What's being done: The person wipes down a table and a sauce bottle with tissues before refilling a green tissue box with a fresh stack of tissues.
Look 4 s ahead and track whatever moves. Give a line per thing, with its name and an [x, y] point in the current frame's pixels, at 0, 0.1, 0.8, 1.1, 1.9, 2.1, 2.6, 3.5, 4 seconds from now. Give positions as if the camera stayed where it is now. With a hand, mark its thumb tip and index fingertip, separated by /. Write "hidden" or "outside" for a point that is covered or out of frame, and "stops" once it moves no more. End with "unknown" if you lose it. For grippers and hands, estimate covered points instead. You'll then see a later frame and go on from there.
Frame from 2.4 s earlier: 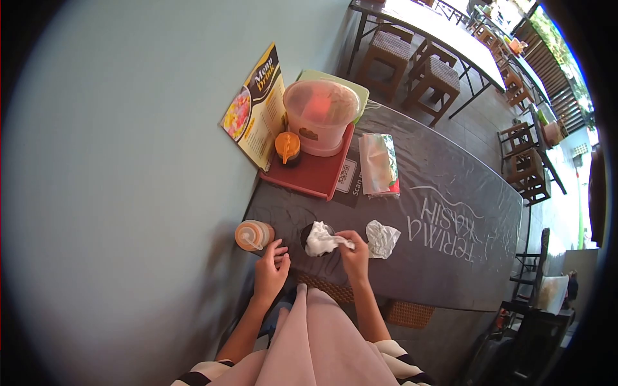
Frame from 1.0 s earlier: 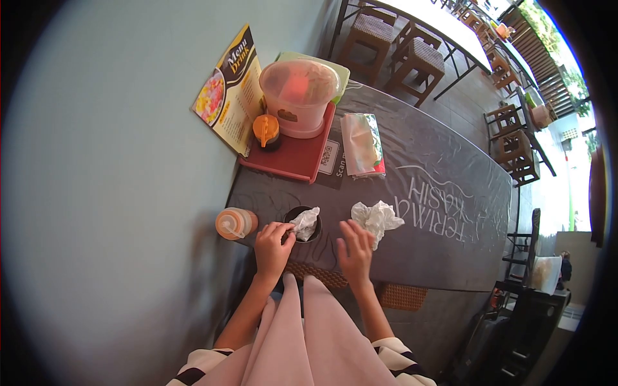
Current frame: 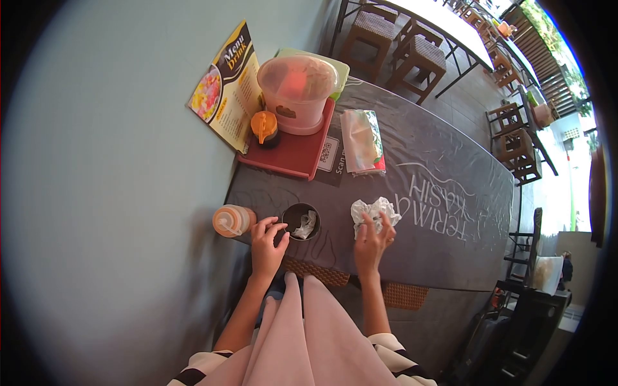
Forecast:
small dark round bowl: [300, 222] [300, 222] [300, 222] [300, 222] [300, 222] [300, 222] [300, 222] [291, 211] [241, 187]
white tissue sheet: [360, 140] [360, 140] [360, 140] [360, 140] [369, 129] [394, 138] [394, 203] [373, 219] [373, 219]
small white tissue scrap: [305, 225] [305, 225] [382, 219] [388, 215] [371, 179] stops
right hand: [363, 229]/[365, 218] [341, 227]/[340, 217] [371, 222]/[375, 217] [379, 215]/[387, 212] [384, 141]/[387, 142] [419, 143]/[420, 143] [385, 231]/[383, 229] [311, 211]/[315, 213] [279, 200]/[275, 196]

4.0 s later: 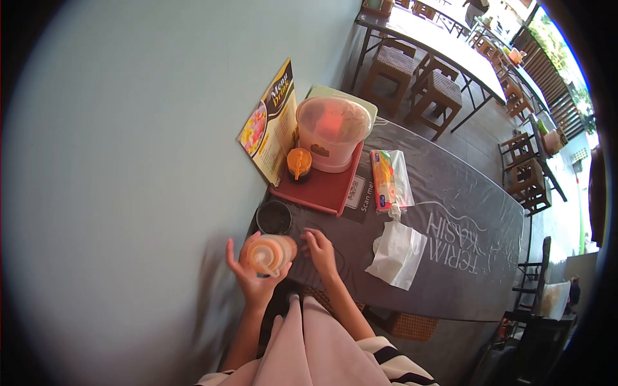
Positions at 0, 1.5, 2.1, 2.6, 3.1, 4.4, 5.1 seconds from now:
orange sauce squeeze bottle: [269, 254] [339, 176] [311, 241] [295, 300] [303, 368] [278, 383] outside
white tissue sheet: [397, 255] [406, 253] [441, 277] outside outside hidden outside
left hand: [291, 264]/[229, 239] [353, 189]/[322, 158] [325, 261]/[293, 220] [293, 349]/[295, 275] outside/[301, 330] outside/[253, 385] outside
right hand: [309, 233]/[305, 230] [396, 273]/[407, 273] [451, 280]/[448, 281] outside/[401, 346] outside/[325, 353] outside outside

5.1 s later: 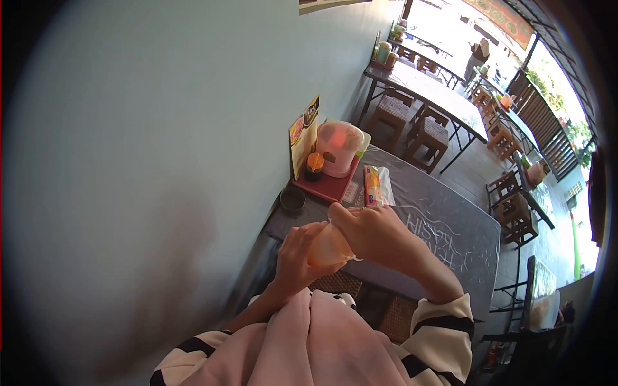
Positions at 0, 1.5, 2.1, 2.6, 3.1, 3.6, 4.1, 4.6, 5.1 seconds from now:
orange sauce squeeze bottle: [326, 248] [319, 243] [314, 224] [336, 251] [340, 253] [337, 251] [329, 237] [320, 231] [311, 227]
white tissue sheet: [345, 241] [358, 197] [379, 194] [323, 230] [327, 229] [342, 216] [365, 225] [336, 199] [352, 219]
left hand: [342, 260]/[326, 221] [335, 258]/[317, 220] [326, 244]/[307, 208] [327, 264]/[328, 232] [327, 275]/[332, 237] [333, 279]/[335, 228] [334, 258]/[324, 219] [327, 251]/[311, 214] [323, 244]/[301, 213]
right hand: [346, 236]/[346, 218] [336, 225]/[338, 220] [408, 178]/[395, 181] [349, 191]/[330, 199] [347, 189]/[336, 194] [373, 198]/[365, 195] [381, 229]/[378, 223] [358, 212]/[356, 201] [360, 231]/[354, 226]

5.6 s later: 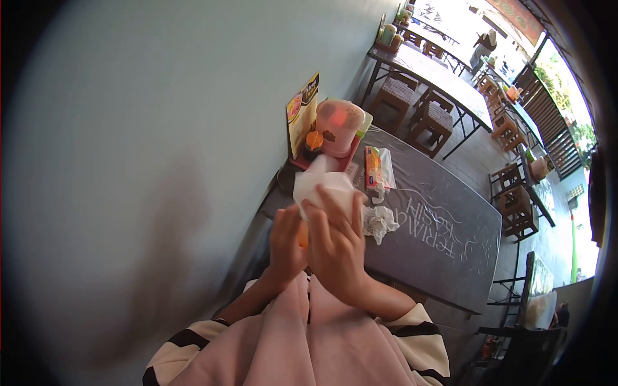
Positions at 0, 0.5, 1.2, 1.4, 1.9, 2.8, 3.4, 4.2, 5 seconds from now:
orange sauce squeeze bottle: [304, 232] [307, 198] [310, 215] [318, 230] [324, 223] [341, 234] [332, 211] [301, 208] [323, 204]
white tissue sheet: [323, 190] [312, 215] [314, 176] [294, 204] [317, 180] [318, 220] [359, 189] [329, 237] [349, 216]
left hand: [324, 230]/[307, 204] [310, 215]/[295, 196] [310, 244]/[300, 193] [314, 255]/[312, 201] [320, 247]/[316, 197] [337, 248]/[333, 206] [337, 227]/[323, 189] [290, 228]/[295, 189] [340, 240]/[319, 189]
right hand: [317, 221]/[317, 210] [314, 250]/[313, 234] [348, 204]/[322, 172] [358, 165]/[299, 189] [383, 196]/[322, 181] [341, 193]/[320, 211] [365, 199]/[349, 183] [332, 231]/[321, 221] [344, 228]/[348, 204]

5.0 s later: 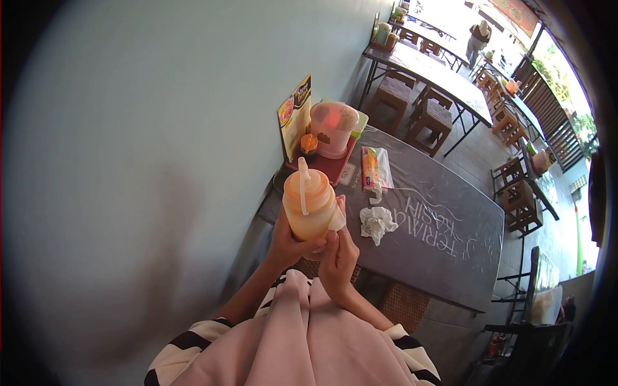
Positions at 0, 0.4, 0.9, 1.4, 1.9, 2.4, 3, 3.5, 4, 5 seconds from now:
orange sauce squeeze bottle: [309, 207] [316, 213] [314, 206] [311, 228] [327, 224] [343, 265] [327, 227] [307, 213] [303, 213] [305, 219]
white tissue sheet: [336, 218] [342, 199] [338, 201] [339, 188] [385, 173] [312, 252] [337, 190] [321, 181] [344, 193] [317, 194]
left hand: [326, 242]/[306, 191] [333, 234]/[311, 195] [332, 234]/[306, 197] [334, 237]/[317, 203] [331, 252]/[316, 201] [326, 291]/[337, 240] [328, 265]/[330, 216] [316, 244]/[304, 194] [311, 244]/[301, 199] [310, 251]/[304, 203]
right hand: [330, 230]/[334, 206] [331, 229]/[326, 214] [328, 232]/[317, 219] [322, 212]/[319, 203] [406, 163]/[398, 160] [323, 239]/[305, 252] [355, 203]/[334, 198] [327, 200]/[325, 184] [344, 197]/[337, 185] [330, 201]/[322, 188]

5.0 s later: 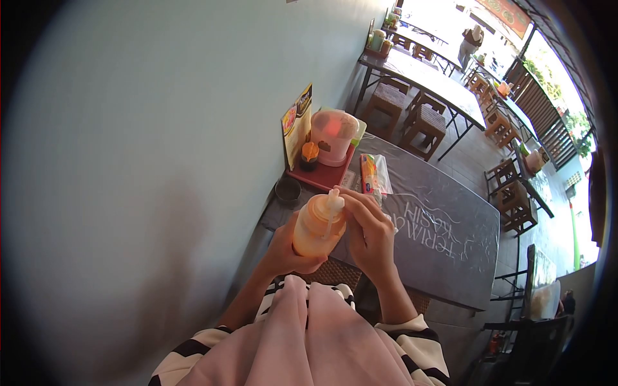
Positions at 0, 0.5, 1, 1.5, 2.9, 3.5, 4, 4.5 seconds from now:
orange sauce squeeze bottle: [319, 227] [324, 222] [309, 211] [322, 220] [309, 208] [318, 217] [283, 186] [285, 180]
white tissue sheet: [335, 204] [371, 210] [348, 193] [332, 179] [330, 186] [307, 178] [293, 199] [307, 232]
left hand: [325, 257]/[317, 212] [332, 252]/[320, 209] [324, 233]/[299, 197] [333, 241]/[313, 202] [321, 234]/[308, 192] [325, 244]/[315, 201] [287, 214]/[280, 190] [278, 186]/[269, 169]
right hand: [347, 210]/[340, 197] [371, 216]/[370, 205] [341, 225]/[334, 207] [340, 187]/[343, 185] [346, 205]/[333, 178] [355, 184]/[314, 185] [281, 238]/[289, 202] [318, 245]/[311, 236]

